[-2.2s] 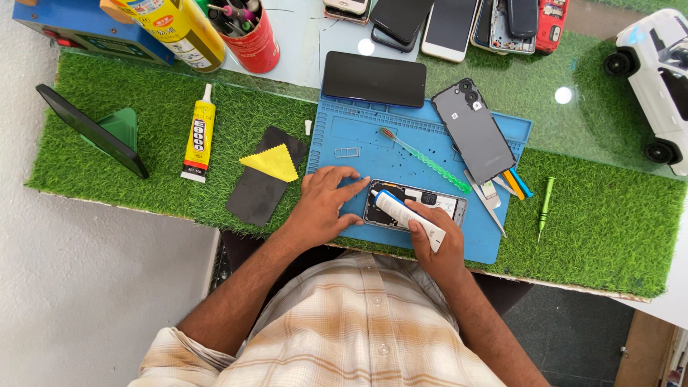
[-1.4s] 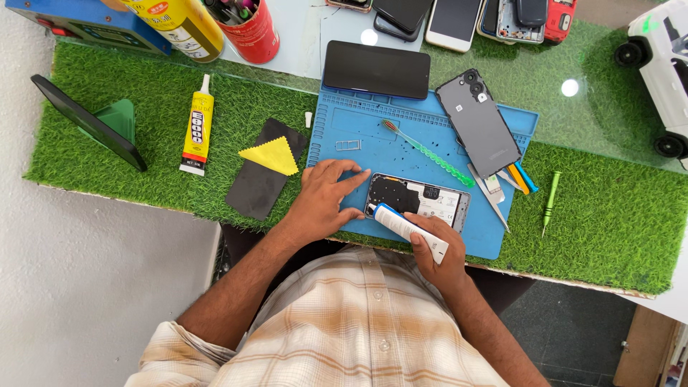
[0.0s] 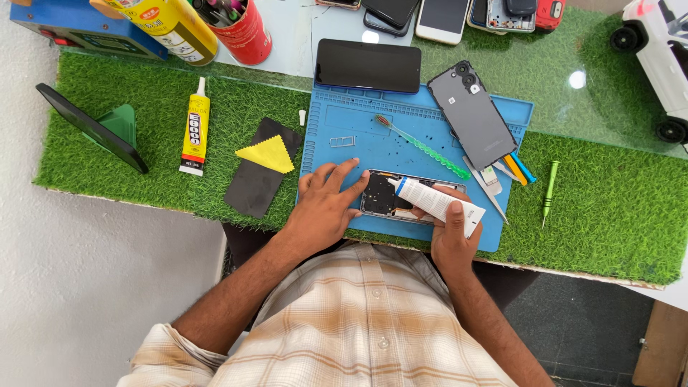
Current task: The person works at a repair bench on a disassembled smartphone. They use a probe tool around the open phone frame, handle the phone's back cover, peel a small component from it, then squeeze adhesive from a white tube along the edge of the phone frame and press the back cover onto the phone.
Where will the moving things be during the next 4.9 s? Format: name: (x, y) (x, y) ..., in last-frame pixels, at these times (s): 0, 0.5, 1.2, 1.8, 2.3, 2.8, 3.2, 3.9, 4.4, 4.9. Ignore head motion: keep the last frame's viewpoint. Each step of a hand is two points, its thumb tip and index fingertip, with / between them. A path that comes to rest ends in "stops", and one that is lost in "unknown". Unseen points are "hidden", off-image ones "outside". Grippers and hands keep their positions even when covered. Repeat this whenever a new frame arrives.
white adhesive tube with blue collar: (439, 204) (436, 204) (451, 202) (448, 201) (431, 219) (412, 223) (411, 221) (410, 236) (415, 243) (426, 247)
left hand: (356, 216)/(366, 179) (355, 217)/(361, 196) (245, 217)/(215, 186) (209, 208)/(197, 198) (269, 219)/(215, 191) (369, 224)/(348, 157) stops
right hand: (459, 206)/(437, 190) (456, 205)/(434, 189) (472, 204)/(449, 186) (471, 203)/(448, 186) (441, 219)/(429, 202) (415, 223)/(413, 207) (415, 223)/(412, 206) (413, 237)/(410, 219) (416, 246)/(416, 228) (426, 250)/(428, 232)

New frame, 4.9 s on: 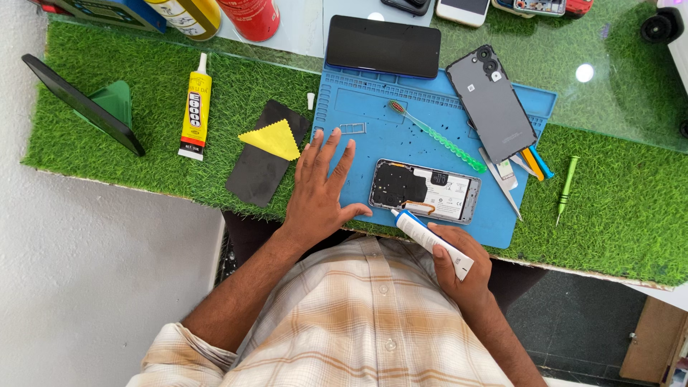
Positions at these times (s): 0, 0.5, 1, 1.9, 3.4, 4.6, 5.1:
white adhesive tube with blue collar: (433, 242) (441, 245) (448, 249) (462, 256) (490, 267) (499, 259) (497, 263)
left hand: (371, 217)/(353, 146) (370, 215)/(352, 145) (367, 216)/(349, 146) (363, 215)/(346, 145) stops
right hand: (433, 245)/(435, 226) (441, 245)/(443, 229) (449, 249)/(451, 233) (464, 256)/(467, 241) (494, 266)/(496, 253) (503, 257)/(506, 243) (501, 261)/(503, 248)

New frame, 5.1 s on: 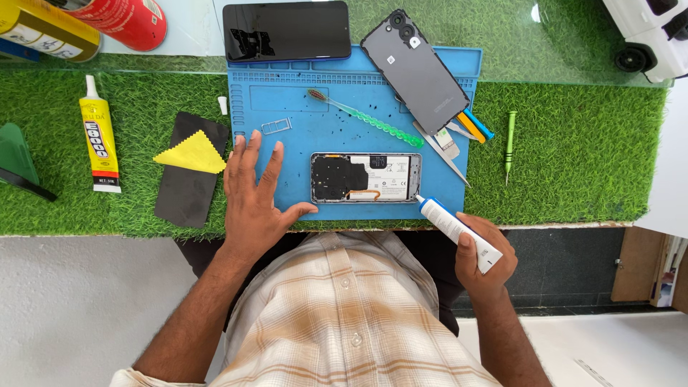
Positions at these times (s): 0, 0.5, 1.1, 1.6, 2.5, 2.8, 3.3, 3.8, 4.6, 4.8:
white adhesive tube with blue collar: (460, 233) (463, 217) (465, 208) (466, 200) (456, 195) (448, 193) (436, 191) (426, 190) (413, 187) (409, 186)
left hand: (317, 211)/(280, 147) (317, 211)/(281, 147) (318, 211)/(282, 148) (319, 210)/(284, 146) (321, 209)/(286, 147) (322, 209)/(287, 148) (323, 210)/(290, 148) (326, 211)/(292, 148) stops
right hand: (463, 231)/(465, 217) (465, 216)/(468, 200) (468, 207)/(469, 191) (469, 198)/(471, 181) (459, 195)/(461, 178) (449, 193)/(453, 177) (436, 192)/(441, 175) (426, 190)/(429, 173) (415, 185)/(416, 169) (410, 185)/(412, 171)

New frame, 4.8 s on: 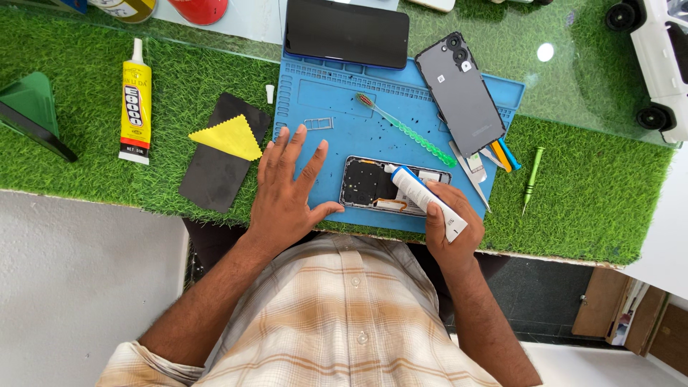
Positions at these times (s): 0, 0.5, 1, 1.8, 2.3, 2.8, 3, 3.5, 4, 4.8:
white adhesive tube with blue collar: (429, 201) (421, 200) (414, 197) (406, 196) (402, 195) (397, 194) (404, 194) (493, 211) (522, 233) (477, 220)
right hand: (431, 200)/(433, 187) (423, 199)/(426, 184) (414, 196)/(417, 181) (406, 194)/(409, 179) (401, 194)/(406, 179) (396, 192)/(400, 177) (402, 194)/(406, 179) (522, 209)/(490, 196) (556, 236)/(522, 234) (479, 222)/(481, 206)

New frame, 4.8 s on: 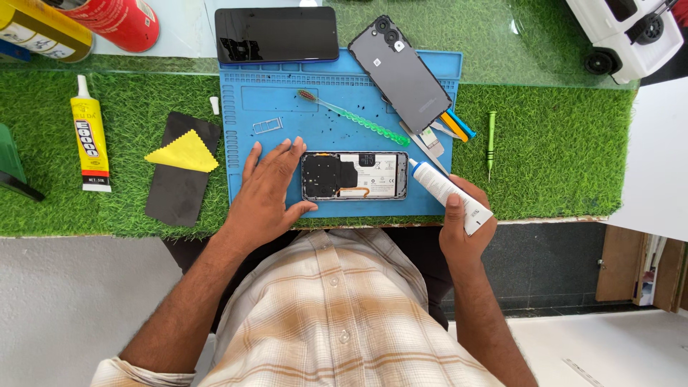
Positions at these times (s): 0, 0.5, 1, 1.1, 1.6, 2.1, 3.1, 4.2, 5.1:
white adhesive tube with blue collar: (451, 196) (453, 198) (453, 213) (452, 216) (452, 229) (449, 236) (433, 236) (481, 214) (387, 240)
left hand: (315, 210)/(298, 143) (318, 211)/(300, 143) (318, 211)/(300, 144) (317, 211)/(300, 144) (317, 211)/(300, 144) (317, 210)/(300, 143) (320, 210)/(303, 142) (320, 210)/(304, 142) (327, 222)/(312, 147)
right hand: (452, 197)/(454, 181) (453, 198)/(454, 183) (455, 212)/(455, 198) (456, 215)/(455, 201) (455, 228)/(455, 214) (449, 236)/(449, 221) (433, 235)/(435, 219) (516, 217)/(478, 216) (386, 243)/(389, 223)

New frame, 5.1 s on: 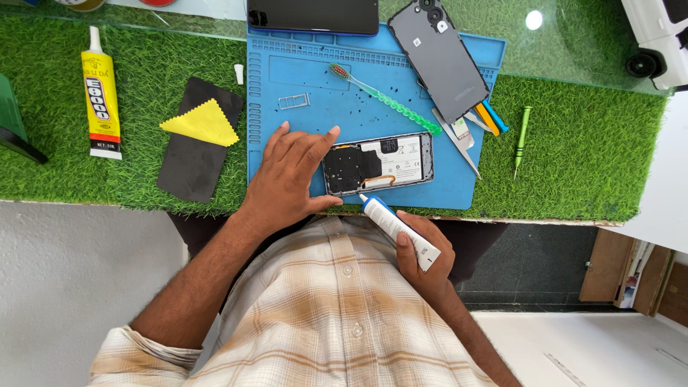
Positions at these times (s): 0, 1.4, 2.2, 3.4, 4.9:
white adhesive tube with blue collar: (401, 231) (479, 219) (459, 187) (478, 177) (290, 67)
left hand: (340, 208)/(334, 129) (334, 202)/(325, 121) (347, 194)/(338, 108) (274, 210)/(240, 185) (228, 191)/(231, 178)
right hand: (400, 234)/(404, 214) (491, 224)/(478, 205) (490, 177)/(457, 172) (517, 174)/(478, 171) (318, 65)/(313, 47)

